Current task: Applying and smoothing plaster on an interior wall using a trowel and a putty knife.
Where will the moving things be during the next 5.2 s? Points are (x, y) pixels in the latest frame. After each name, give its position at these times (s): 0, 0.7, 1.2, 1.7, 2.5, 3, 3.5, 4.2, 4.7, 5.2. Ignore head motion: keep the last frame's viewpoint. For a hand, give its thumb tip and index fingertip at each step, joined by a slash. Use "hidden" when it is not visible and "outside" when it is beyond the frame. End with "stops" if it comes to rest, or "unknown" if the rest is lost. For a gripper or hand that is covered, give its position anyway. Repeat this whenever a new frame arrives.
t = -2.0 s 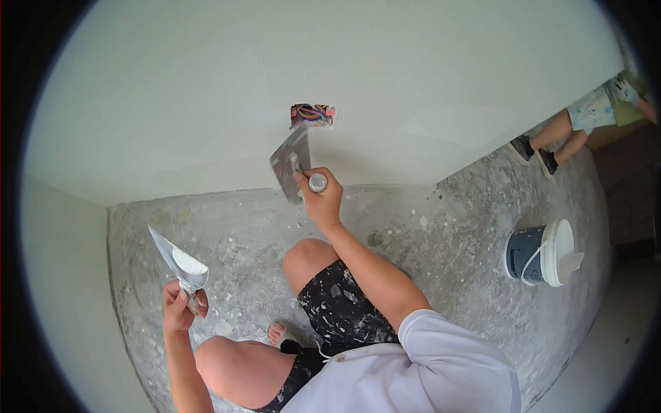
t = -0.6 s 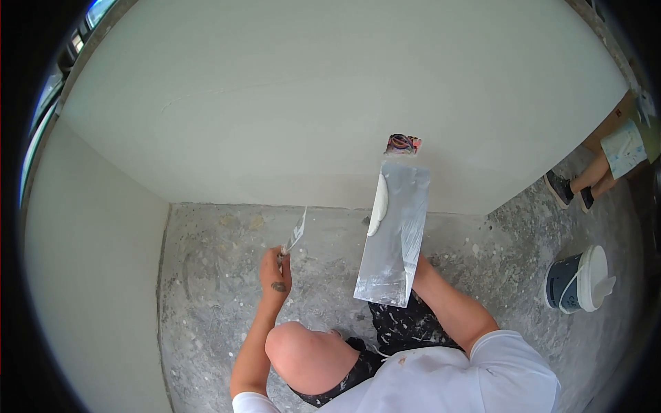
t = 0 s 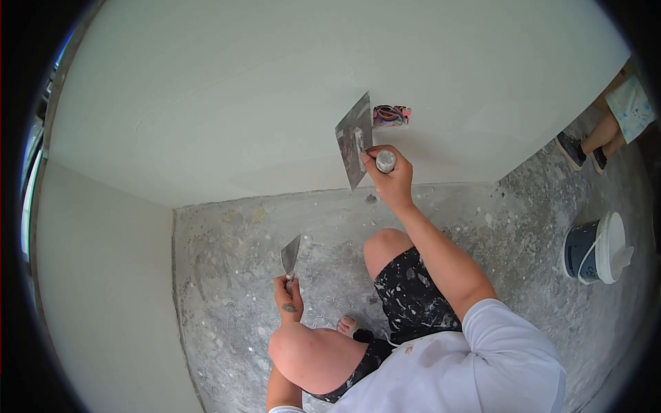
rectangular steel trowel: (356, 141) (264, 151) (352, 152) (279, 201) (303, 178) (464, 158) (643, 246) (595, 265) (618, 285) (618, 261)
wide putty knife: (290, 259) (280, 281) (285, 279) (262, 289) (247, 284) (267, 256) (467, 195) (462, 227) (503, 210) (576, 202)
left hand: (294, 280)/(288, 279) (291, 299)/(287, 300) (298, 297)/(293, 298) (272, 310)/(279, 306) (255, 305)/(267, 292) (268, 277)/(279, 268) (465, 213)/(469, 219) (456, 241)/(459, 248) (493, 220)/(494, 232) (565, 204)/(559, 215)
right hand: (364, 156)/(370, 154) (280, 166)/(289, 161) (351, 167)/(361, 162) (289, 202)/(303, 196) (291, 208)/(291, 206) (452, 179)/(448, 163) (635, 272)/(643, 270) (590, 257)/(588, 255) (622, 295)/(625, 289) (616, 269)/(617, 264)

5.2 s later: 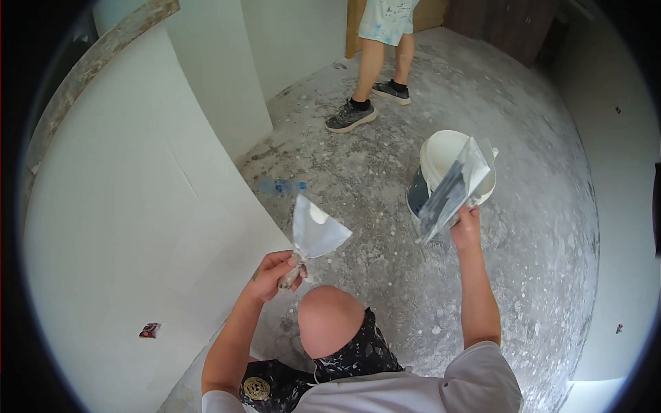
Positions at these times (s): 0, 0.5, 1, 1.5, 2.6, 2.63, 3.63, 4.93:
rectangular steel trowel: (453, 190) (359, 236) (301, 277) (228, 288) (295, 201) (304, 196) (332, 237) (237, 293)
wide putty knife: (313, 233) (286, 248) (261, 281) (182, 365) (220, 319) (225, 313) (285, 259) (217, 342)
left hand: (293, 258)/(303, 265) (269, 276)/(282, 283) (245, 301)/(236, 291) (202, 378)/(203, 376) (225, 343)/(233, 340) (229, 338)/(237, 336) (267, 282)/(262, 268) (215, 368)/(228, 371)
right hand: (456, 202)/(458, 191) (360, 237)/(365, 234) (303, 302)/(294, 282) (234, 317)/(225, 306) (314, 223)/(315, 214) (318, 215)/(320, 206) (317, 234)/(308, 229) (214, 310)/(213, 300)

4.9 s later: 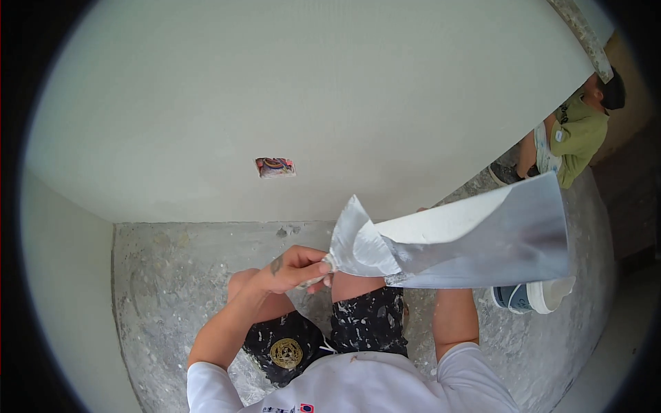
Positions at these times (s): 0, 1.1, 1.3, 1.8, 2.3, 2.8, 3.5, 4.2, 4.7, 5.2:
rectangular steel trowel: (475, 235) (344, 176) (437, 113) (510, 138) (443, 155) (402, 224) (435, 224) (267, 259) (264, 139) (118, 148)
wide putty knife: (356, 246) (251, 244) (251, 242) (256, 230) (249, 236) (272, 236) (341, 227) (208, 244) (181, 278) (158, 315)
left hand: (324, 267)/(329, 278) (250, 273)/(268, 264) (250, 270)/(266, 261) (253, 258)/(267, 252) (248, 264)/(264, 257) (268, 258)/(280, 259) (318, 254)/(329, 265) (187, 263)/(181, 253) (182, 298)/(179, 295) (171, 331)/(172, 328)
right hand: (427, 226)/(425, 216) (336, 213)/(339, 185) (440, 161)/(424, 134) (536, 158)/(544, 141) (468, 175)/(469, 167) (420, 230)/(423, 224) (437, 228)/(441, 222) (262, 248)/(253, 235) (261, 153)/(269, 156) (121, 171)/(135, 170)

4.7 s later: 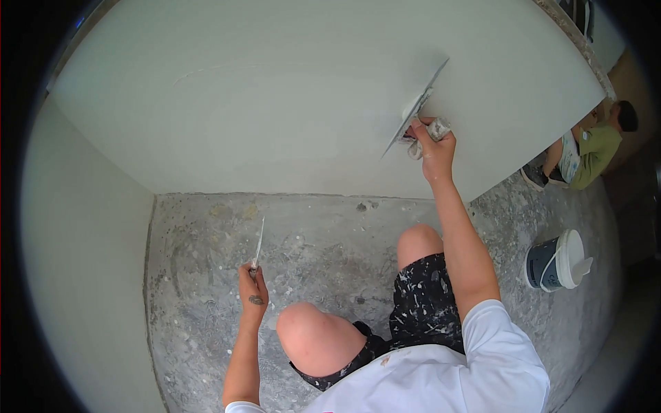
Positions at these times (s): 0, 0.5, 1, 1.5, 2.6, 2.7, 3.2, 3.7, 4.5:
rectangular steel trowel: (416, 108) (234, 83) (342, 195) (335, 235) (248, 146) (307, 178) (514, 133) (304, 76) (459, 178)
wide putty knife: (258, 248) (221, 291) (292, 236) (293, 222) (244, 266) (270, 251) (271, 253) (271, 267) (310, 235)
left hand: (257, 270)/(252, 267) (238, 309)/(238, 306) (274, 268)/(286, 274) (269, 248)/(263, 235) (247, 289)/(258, 288) (259, 280)/(273, 280) (265, 277)/(282, 273) (265, 293)/(279, 294) (298, 251)/(310, 255)
right hand: (414, 119)/(415, 123) (231, 109)/(251, 112) (323, 191)/(324, 187) (333, 223)/(320, 221) (255, 158)/(259, 152) (294, 198)/(294, 188) (512, 133)/(509, 136) (312, 93)/(327, 99) (487, 214)/(495, 187)

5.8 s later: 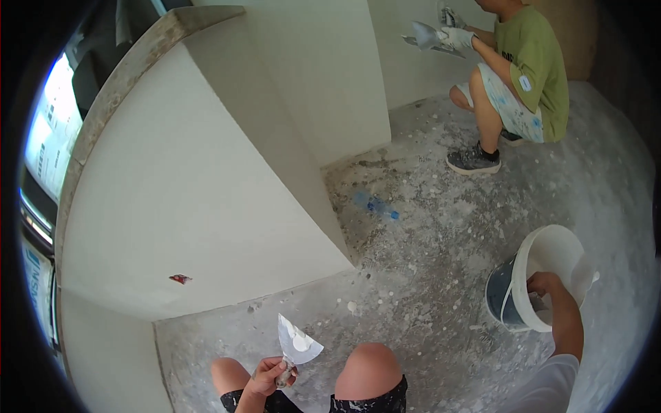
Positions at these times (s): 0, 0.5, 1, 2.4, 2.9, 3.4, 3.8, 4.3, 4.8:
rectangular steel trowel: (538, 299) (574, 307) (608, 284) hidden hidden hidden hidden (116, 323) (134, 342)
wide putty knife: (295, 346) (308, 335) (297, 329) (104, 372) hidden hidden hidden (114, 353) (128, 356)
left hand: (281, 362)/(293, 370) (293, 353)/(304, 360) (284, 346)/(295, 351) (109, 387)/(114, 388) unknown
right hand: (525, 294)/(525, 291) (586, 306)/(588, 293) (603, 299)/(607, 298) unknown

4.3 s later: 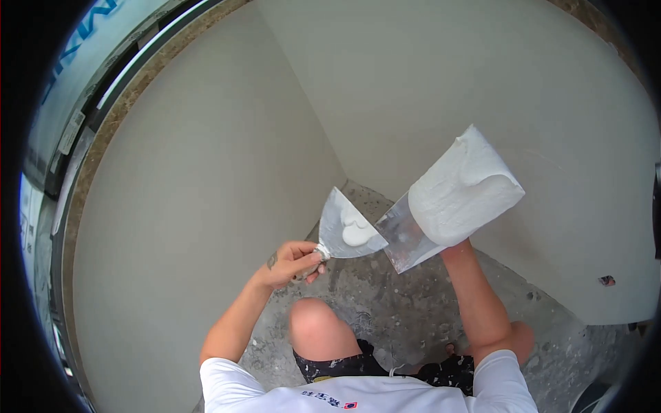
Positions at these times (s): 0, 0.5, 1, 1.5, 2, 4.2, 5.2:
rectangular steel trowel: (450, 200) (415, 235) (421, 254) (366, 265) (404, 251) (372, 152) (379, 209)
wide putty knife: (345, 230) (381, 252) (334, 222) (320, 273) (291, 231) (280, 215) (306, 194)
left hand: (318, 253)/(326, 258) (355, 268)/(355, 280) (316, 247)/(323, 255) (312, 266)/(309, 252) (273, 247)/(273, 236) (273, 241)/(278, 238) (296, 226)/(307, 230)
right hand: (462, 198)/(436, 179) (405, 243)/(409, 227) (417, 267)/(410, 279) (356, 274)/(352, 258) (388, 255)/(388, 239) (390, 161)/(400, 154) (388, 224)/(385, 232)

